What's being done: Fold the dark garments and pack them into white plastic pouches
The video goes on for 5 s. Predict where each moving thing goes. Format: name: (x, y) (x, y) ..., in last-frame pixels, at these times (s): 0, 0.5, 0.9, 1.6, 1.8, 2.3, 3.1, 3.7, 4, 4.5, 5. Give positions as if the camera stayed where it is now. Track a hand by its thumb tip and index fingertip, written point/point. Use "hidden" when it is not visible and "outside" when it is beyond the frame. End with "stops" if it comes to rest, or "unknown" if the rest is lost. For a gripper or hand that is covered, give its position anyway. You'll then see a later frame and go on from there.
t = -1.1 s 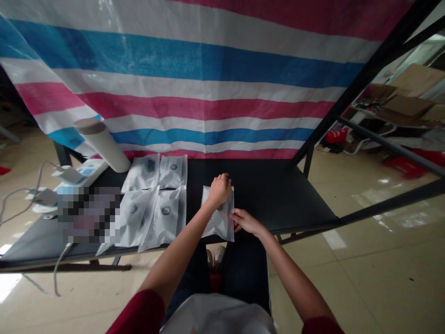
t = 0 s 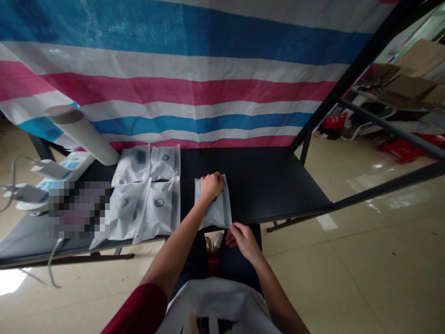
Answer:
white plastic pouch: (213, 202) (212, 206) (213, 205) (214, 204) (216, 204) (220, 215) (220, 215) (220, 215) (220, 215) (220, 215) hidden
dark garment: hidden hidden hidden (244, 196) (232, 195) (220, 197) (219, 197) (218, 197) (220, 190) (221, 186) (223, 193)
left hand: (221, 176)/(221, 179) (215, 202)/(210, 190) (215, 208)/(211, 192) (221, 207)/(216, 193) (219, 205)/(210, 190) (201, 208)/(198, 198) (203, 208)/(198, 196) (202, 208)/(199, 201) (207, 208)/(205, 197) (196, 198)/(202, 200) (220, 207)/(218, 196)
right hand: (228, 225)/(226, 234) (232, 210)/(228, 209) (214, 206)/(218, 205) (249, 199)/(253, 200) (240, 195)/(242, 198) (244, 195)/(242, 193) (242, 199)/(242, 197) (240, 208)/(238, 195) (240, 198)/(241, 188) (255, 184)/(251, 186) (235, 199)/(236, 189)

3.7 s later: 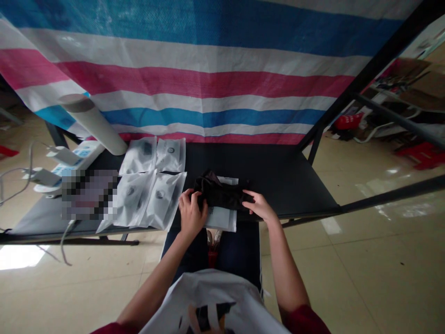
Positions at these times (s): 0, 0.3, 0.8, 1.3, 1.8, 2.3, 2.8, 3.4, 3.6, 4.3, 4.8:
dark garment: (221, 192) (224, 185) (225, 181) (226, 188) (232, 190) (233, 190) (227, 190) (227, 191) (227, 191) (233, 191) (222, 189)
left hand: (204, 201)/(202, 194) (210, 202)/(208, 191) (199, 191)/(205, 193) (222, 201)/(221, 191) (217, 202)/(221, 196) (224, 200)/(214, 182) (218, 200)/(207, 182) (215, 202)/(205, 184) (212, 200)/(203, 184) (212, 199)/(201, 184) (224, 192)/(212, 174)
right hand: (243, 204)/(241, 191) (243, 194)/(244, 184) (260, 181)/(255, 183) (238, 195)/(239, 185) (247, 190)/(252, 176) (248, 195)/(252, 182) unknown

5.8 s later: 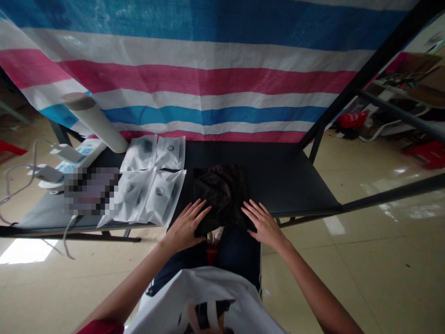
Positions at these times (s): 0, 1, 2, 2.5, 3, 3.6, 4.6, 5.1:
dark garment: (220, 197) (224, 197) (224, 193) (229, 200) (228, 201) (228, 190) (223, 197) (220, 200)
left hand: (203, 234)/(212, 207) (200, 221)/(207, 213) (205, 194)/(202, 189) (201, 201)/(204, 203) (200, 202)/(204, 209) (211, 191)/(204, 186) (222, 232)/(224, 212) (216, 229)/(221, 223)
right hand: (252, 229)/(241, 208) (254, 207)/(249, 207) (243, 192)/(245, 183) (254, 193)/(255, 196) (256, 199)/(252, 201) (251, 188)/(254, 185) (219, 174)/(220, 170) (220, 177)/(222, 174)

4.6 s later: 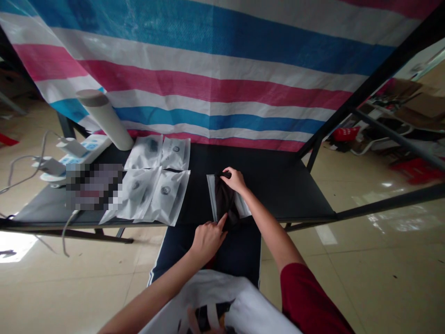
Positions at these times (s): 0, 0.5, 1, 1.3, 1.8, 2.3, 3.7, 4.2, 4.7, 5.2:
white plastic pouch: (228, 197) (228, 197) (228, 197) (228, 197) (228, 197) (228, 197) (222, 200) (223, 201) (212, 198) (211, 196)
dark garment: (225, 199) (223, 202) (225, 202) (227, 198) (228, 195) (226, 191) (225, 183) (227, 175) (241, 167) (236, 192)
left hand: (224, 234)/(226, 215) (220, 230)/(224, 224) (215, 231)/(227, 221) (227, 213)/(223, 205) (225, 197)/(219, 187) (223, 195)/(218, 191) (239, 212)/(241, 210) (240, 214)/(240, 211) (231, 207)/(229, 205) (225, 200)/(225, 203)
right hand: (221, 177)/(222, 173) (222, 180)/(224, 177) (223, 180)/(224, 177) (223, 180)/(224, 177) (223, 180)/(224, 177) (227, 209)/(224, 200) (223, 186)/(226, 177) (227, 176)/(230, 173) (242, 168)/(243, 165) (241, 188)/(239, 188)

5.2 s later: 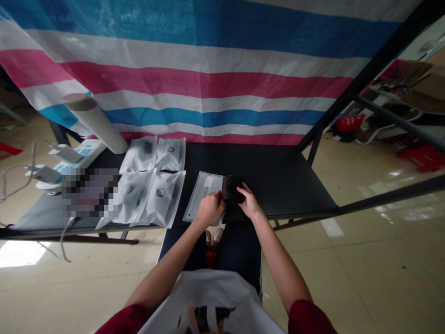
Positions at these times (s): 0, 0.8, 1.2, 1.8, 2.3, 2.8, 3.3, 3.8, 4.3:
white plastic pouch: (205, 197) (212, 199) (217, 197) (218, 196) (218, 196) (216, 197) stops
left hand: (222, 200)/(222, 202) (228, 195)/(228, 201) (235, 197)/(234, 203) (230, 201)/(232, 187) (229, 199)/(230, 184) (235, 226)/(237, 214) (231, 218)/(237, 217) stops
right hand: (237, 187)/(236, 186) (225, 193)/(231, 196) (225, 191)/(225, 195) (235, 189)/(233, 192) (237, 211)/(239, 222) (234, 212)/(236, 219) (233, 212)/(236, 221) (230, 195)/(233, 203) (227, 175)/(229, 183)

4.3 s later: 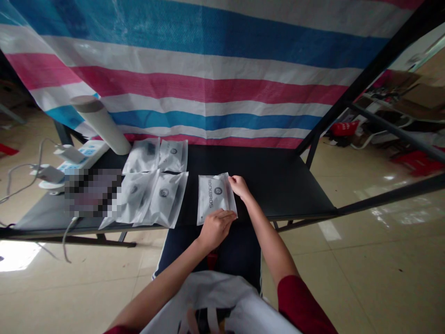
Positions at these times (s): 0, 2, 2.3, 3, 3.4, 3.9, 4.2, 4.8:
white plastic pouch: (216, 198) (294, 160) stops
white plastic pouch: (166, 199) (166, 199) (166, 199) (197, 204) (207, 209) (206, 207) (209, 197) (212, 195)
left hand: (233, 219)/(239, 219) (226, 224)/(228, 225) (219, 221)/(222, 222) (207, 199)/(206, 187) (221, 184)/(217, 176) (221, 177)/(221, 180) (221, 170)/(220, 173) (216, 192)/(213, 177)
right hand: (228, 177)/(231, 185) (308, 169)/(322, 170) (299, 178)/(314, 175) (285, 183)/(285, 182) (240, 179)/(237, 181) (224, 181)/(223, 189) (224, 209)/(223, 217) (225, 200)/(221, 199)

